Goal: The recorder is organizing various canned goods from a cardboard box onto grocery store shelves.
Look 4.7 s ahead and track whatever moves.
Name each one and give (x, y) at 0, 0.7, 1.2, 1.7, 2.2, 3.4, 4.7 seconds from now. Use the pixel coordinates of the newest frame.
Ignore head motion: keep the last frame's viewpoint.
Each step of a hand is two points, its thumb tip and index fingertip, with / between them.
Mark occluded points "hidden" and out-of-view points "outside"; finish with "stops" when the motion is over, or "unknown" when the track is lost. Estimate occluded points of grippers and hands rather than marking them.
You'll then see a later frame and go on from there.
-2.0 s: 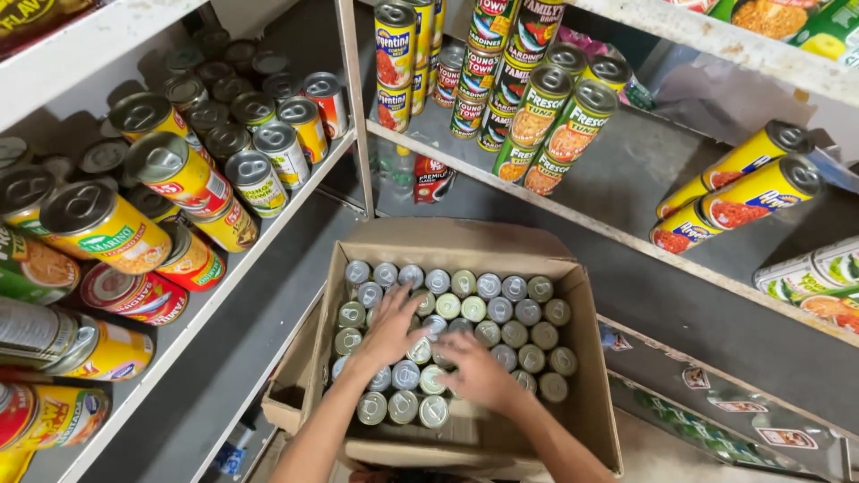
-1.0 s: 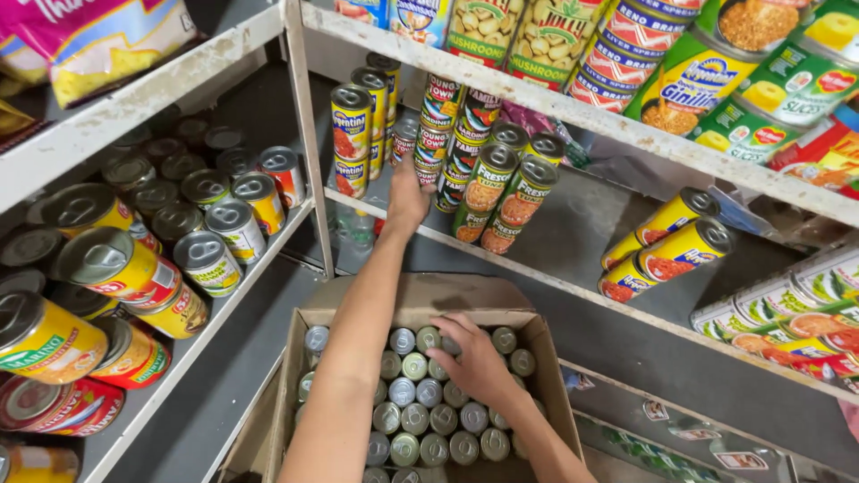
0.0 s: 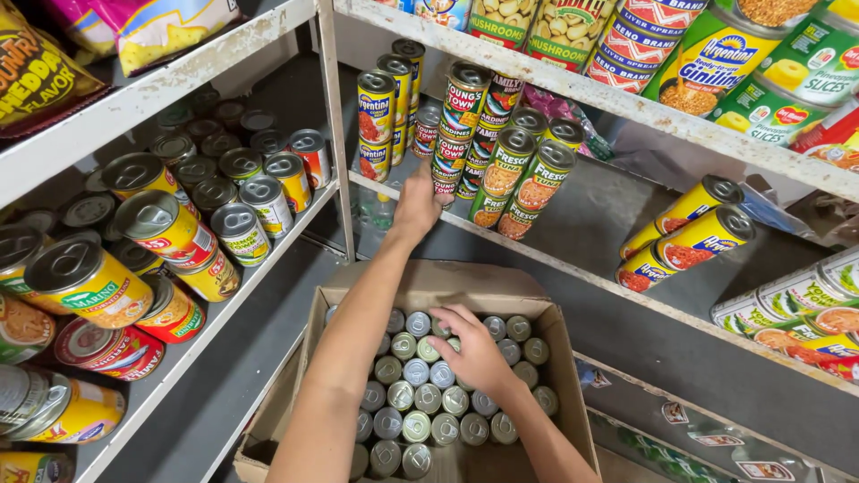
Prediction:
Young's Town sardine can with gold lid: (464, 97) (485, 105) (490, 119) (484, 107) (479, 114) (510, 433) outside
Young's Town sardine can with silver lid: (452, 148) (470, 155) (468, 169) stops
Young's Town sardine can with silver lid: (444, 185) (460, 191) (457, 203) stops
left hand: (450, 198)/(433, 159) (466, 205)/(449, 167) (494, 161)/(459, 94) (490, 131)/(460, 72) (486, 140)/(459, 90) (494, 452)/(476, 406) outside/(448, 450)
right hand: (430, 342)/(430, 312) (439, 331)/(442, 302) (498, 208)/(509, 166) (494, 130)/(520, 81) (481, 152)/(510, 99) (492, 451)/(501, 399) outside/(461, 452)

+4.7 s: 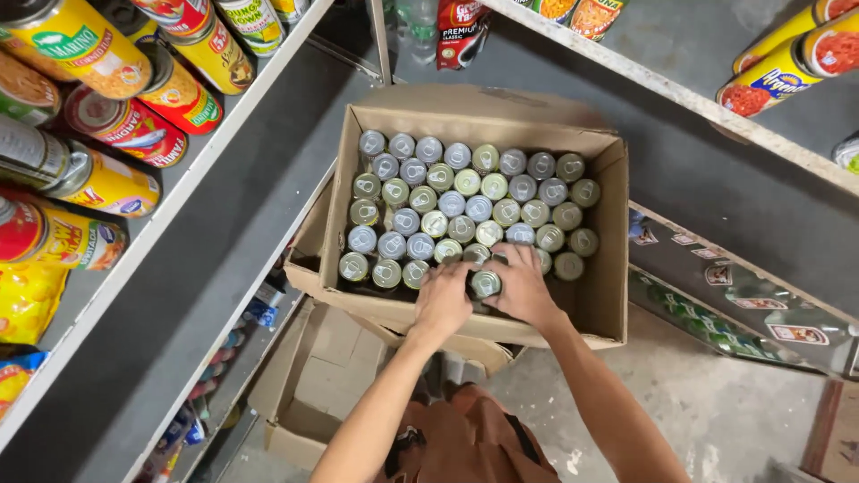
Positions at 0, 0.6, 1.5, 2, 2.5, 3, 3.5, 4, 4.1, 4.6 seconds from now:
Young's Town sardine can with gold lid: (485, 284) (480, 286) (476, 286) (467, 283) (461, 293) (459, 284) hidden hidden hidden hidden
left hand: (458, 291)/(471, 265) (455, 292)/(466, 263) (459, 294)/(465, 266) (464, 297)/(457, 287) (457, 341)/(451, 322) (457, 329)/(451, 307) (460, 302)/(462, 292) (465, 72)/(465, 45) (473, 53)/(469, 16) outside
right hand: (486, 302)/(483, 268) (483, 304)/(475, 269) (480, 306)/(470, 272) (470, 290)/(466, 261) (476, 298)/(467, 271) (466, 293)/(465, 263) (459, 313)/(458, 269) (486, 72)/(501, 26) (495, 26)/outside outside

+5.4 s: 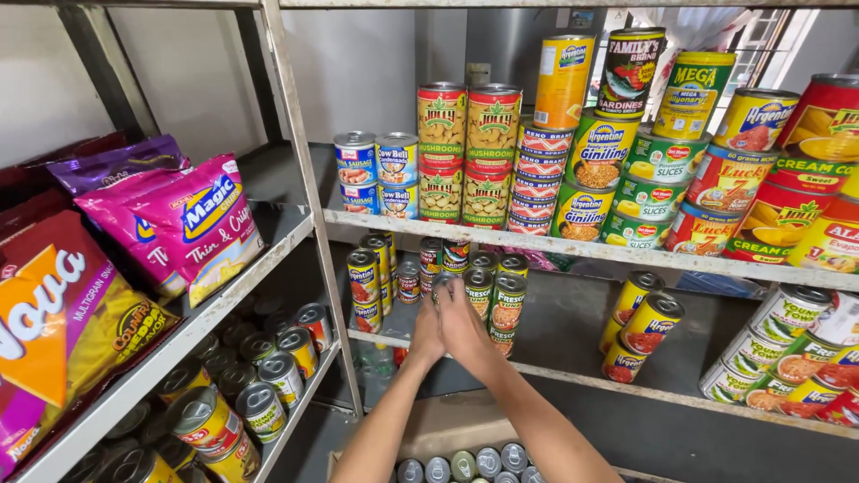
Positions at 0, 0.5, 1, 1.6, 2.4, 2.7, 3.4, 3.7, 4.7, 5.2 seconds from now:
Young's Town sardine can with silver lid: (444, 287) (442, 343) (471, 469) outside outside outside outside outside stops
left hand: (459, 315)/(431, 290) (447, 360)/(432, 333) outside/(463, 470) outside outside outside outside outside outside/(457, 454) (459, 387)/(429, 340)
right hand: (442, 313)/(437, 288) (437, 361)/(440, 334) (477, 468)/(492, 435) outside outside outside outside outside outside/(471, 473) (448, 391)/(453, 355)

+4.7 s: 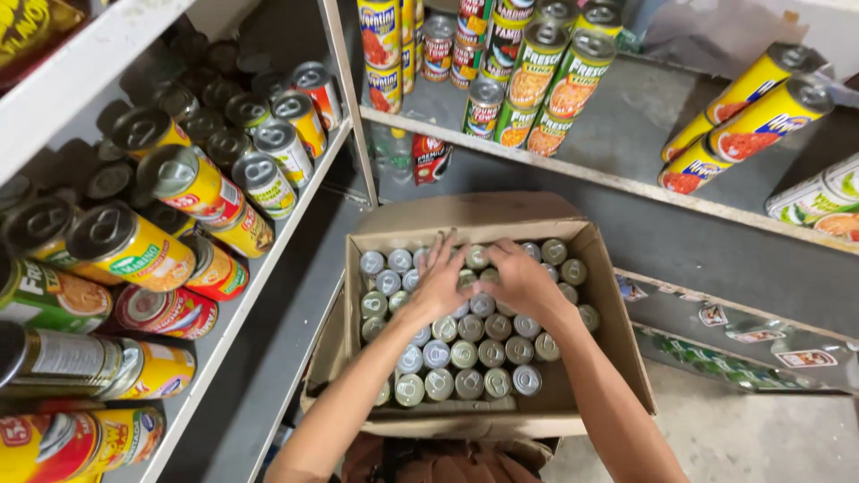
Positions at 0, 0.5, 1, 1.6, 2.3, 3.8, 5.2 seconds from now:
Young's Town sardine can with silver lid: (482, 109) (482, 109) (472, 113) (470, 114) (476, 198) (563, 383) (556, 383)
left hand: (477, 291)/(467, 243) (478, 178)/(450, 122) (474, 142)/(454, 95) (471, 133)/(460, 95) (489, 214)/(469, 175) (532, 403)/(540, 361) (525, 365)/(515, 319)
right hand: (481, 290)/(482, 259) (470, 177)/(482, 135) (483, 159)/(480, 99) (480, 162)/(477, 101) (492, 216)/(495, 189) (567, 400)/(568, 363) (535, 377)/(546, 347)

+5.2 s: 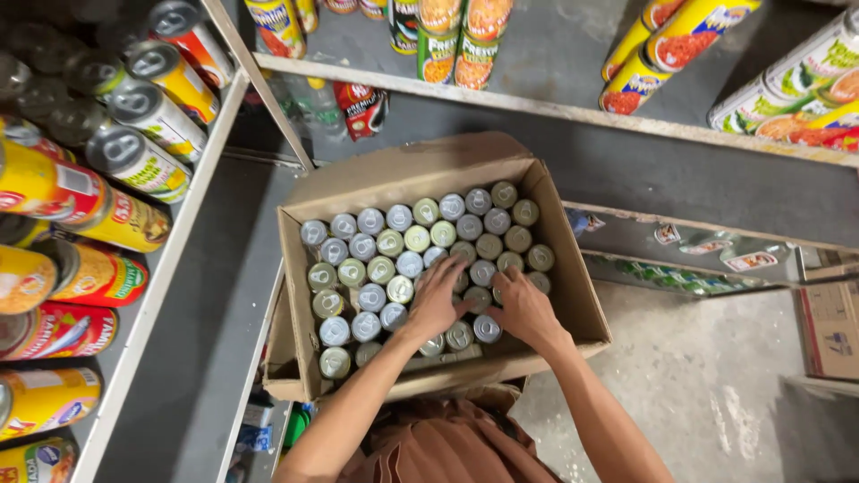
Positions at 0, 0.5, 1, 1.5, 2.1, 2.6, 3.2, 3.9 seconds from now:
black Family's sardine can: outside outside outside outside outside outside outside (399, 47)
black Family's sardine can: (404, 5) (404, 5) (404, 5) outside outside outside stops
black Family's sardine can: (404, 34) (404, 34) (404, 34) (408, 33) (400, 54) (397, 64) stops
left hand: (477, 303)/(464, 259) (423, 137)/(405, 98) (407, 36)/outside (408, 51)/(389, 3) (404, 70)/(382, 16) outside outside (410, 88)/(370, 25)
right hand: (487, 313)/(495, 283) (426, 217)/(432, 195) (412, 215)/(421, 190) (417, 227)/(421, 206) (409, 182)/(415, 159) outside outside (434, 94)/(448, 16)

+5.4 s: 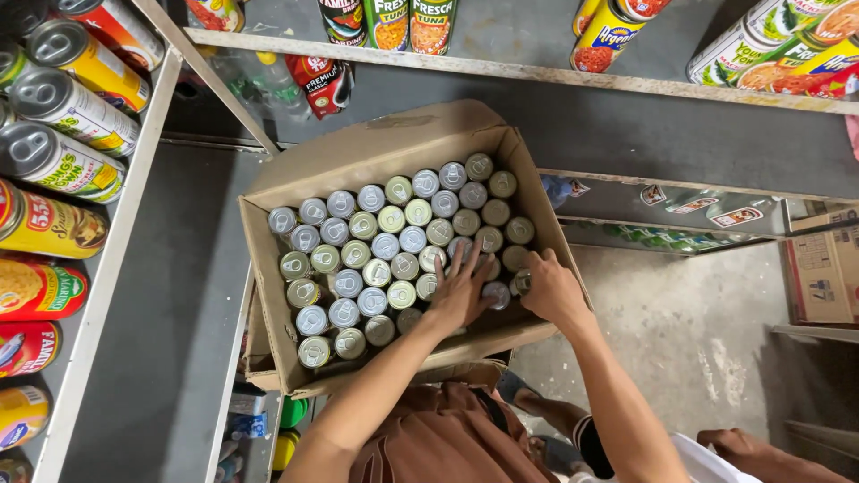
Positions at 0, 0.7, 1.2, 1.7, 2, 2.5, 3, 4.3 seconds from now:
black Family's sardine can: (523, 283) (519, 282) (519, 282) (504, 279) stops
left hand: (495, 302)/(490, 255) (497, 300)/(492, 256) (442, 300)/(446, 296) (414, 382)/(417, 355) (395, 378)/(411, 355) (393, 383)/(405, 356) (390, 388)/(404, 355) (384, 356)/(365, 364)
right hand: (528, 298)/(531, 265) (517, 300)/(534, 261) (522, 285)/(540, 261) (469, 325)/(458, 326) (430, 348)/(431, 350) (407, 350)/(427, 347) (369, 352)/(388, 353) (388, 353)/(390, 350)

